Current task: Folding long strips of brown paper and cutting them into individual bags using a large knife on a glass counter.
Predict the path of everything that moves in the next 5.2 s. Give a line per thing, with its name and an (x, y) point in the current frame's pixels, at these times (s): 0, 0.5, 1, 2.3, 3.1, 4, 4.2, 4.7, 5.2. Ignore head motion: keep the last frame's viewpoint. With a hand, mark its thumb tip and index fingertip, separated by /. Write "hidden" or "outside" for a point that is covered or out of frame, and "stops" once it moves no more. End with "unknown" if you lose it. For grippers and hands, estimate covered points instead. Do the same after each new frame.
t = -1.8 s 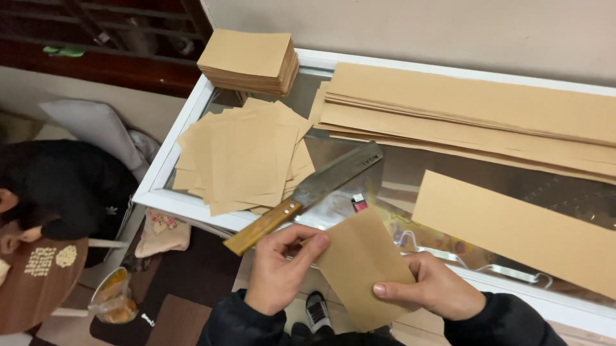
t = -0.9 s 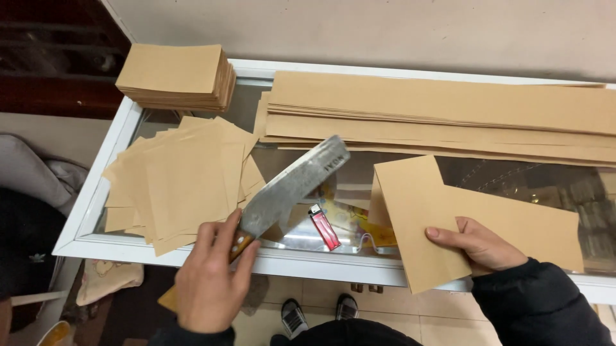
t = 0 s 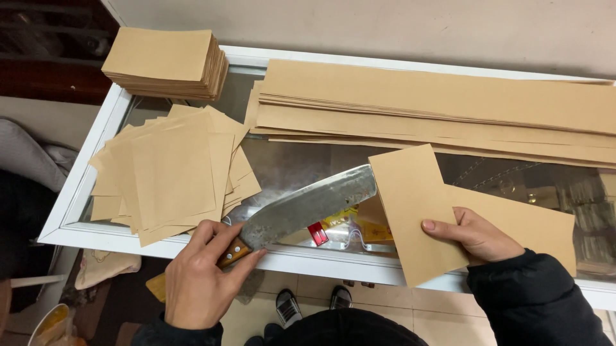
large knife with wooden handle: (265, 231) (307, 220) (312, 219) (272, 244) (279, 242) (282, 233) (281, 232) (256, 212) (253, 213)
folded brown paper sheet: (418, 215) (387, 222) (382, 231) (403, 245) (395, 253) (395, 262) (394, 262) (395, 229) (345, 217)
left hand: (262, 251)/(245, 225) (306, 242)/(289, 213) (310, 238)/(292, 211) (268, 268)/(250, 230) (278, 266)/(259, 229) (277, 254)/(261, 219) (275, 255)/(259, 220) (258, 234)/(235, 210) (296, 247)/(256, 197)
right hand: (425, 225)/(411, 226) (393, 239)/(385, 240) (392, 248)/(377, 246) (415, 258)/(409, 263) (409, 263)/(398, 265) (410, 270)/(397, 269) (410, 272)/(397, 270) (406, 247)/(396, 252) (345, 234)/(337, 225)

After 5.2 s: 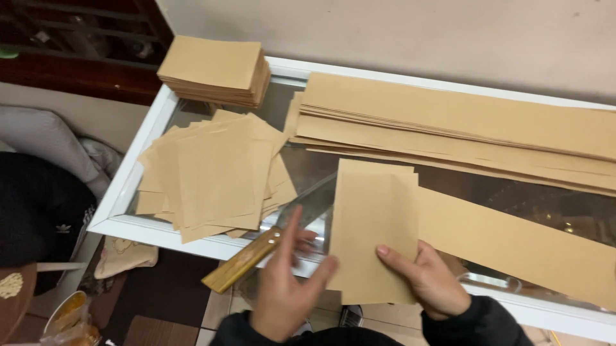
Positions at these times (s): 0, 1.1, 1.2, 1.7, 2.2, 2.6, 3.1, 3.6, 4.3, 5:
folded brown paper sheet: (375, 232) (208, 187) stops
long brown paper strip: (510, 245) (510, 245) (496, 239) (487, 233) (490, 234) (400, 213) (436, 235) (439, 237) (446, 235) (446, 235)
left hand: (334, 259)/(295, 206) (341, 262)/(335, 243) (370, 269)/(364, 248) (412, 257)/(400, 242) (417, 231)/(418, 231) (328, 205)/(331, 219) (465, 267)/(475, 226) (497, 285)/(472, 232) (416, 244)/(415, 209) (414, 243)/(413, 209)
right hand: (380, 250)/(370, 240) (460, 236)/(472, 204) (459, 246)/(467, 206) (458, 240)/(460, 200) (480, 213)/(479, 209) (499, 247)/(499, 253) (479, 241)/(483, 251) (474, 241)/(493, 256) (482, 245)/(497, 260) (482, 245)/(502, 259)

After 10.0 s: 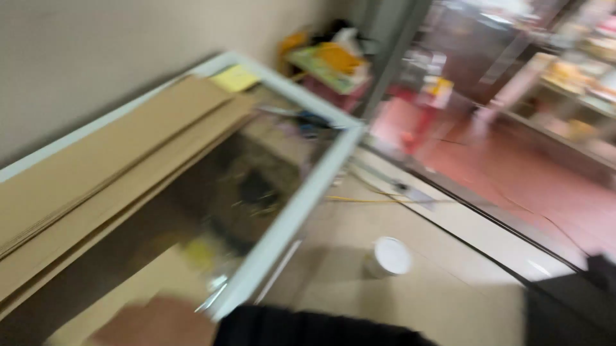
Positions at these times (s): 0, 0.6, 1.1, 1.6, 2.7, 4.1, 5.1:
long brown paper strip: hidden (112, 299) (111, 296) (111, 297) (117, 301) outside (172, 247)

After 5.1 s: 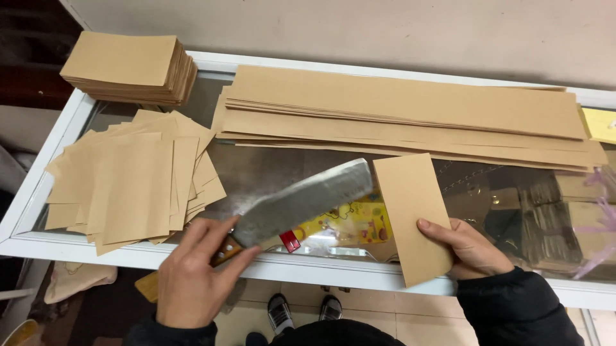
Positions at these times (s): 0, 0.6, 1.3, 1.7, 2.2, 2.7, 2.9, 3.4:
large knife with wooden handle: (258, 228) (274, 228) (315, 217) (300, 220) (299, 225) (278, 227) (272, 232) (303, 228)
long brown paper strip: (416, 219) (411, 222) (383, 232) (394, 230) (388, 235) (397, 237) (399, 238) (383, 247)
left hand: (258, 252)/(238, 216) (271, 250)/(254, 219) (315, 237)/(295, 206) (301, 241)/(282, 207) (300, 246)/(282, 212) (281, 250)/(263, 213) (275, 254)/(258, 219) (302, 250)/(285, 215)
right hand: (421, 224)/(409, 231) (419, 229)/(410, 232) (393, 242)/(385, 243) (403, 240)/(396, 241) (396, 244)/(389, 248) (405, 246)/(398, 249) (407, 247)/(401, 252) (392, 255)/(385, 260)

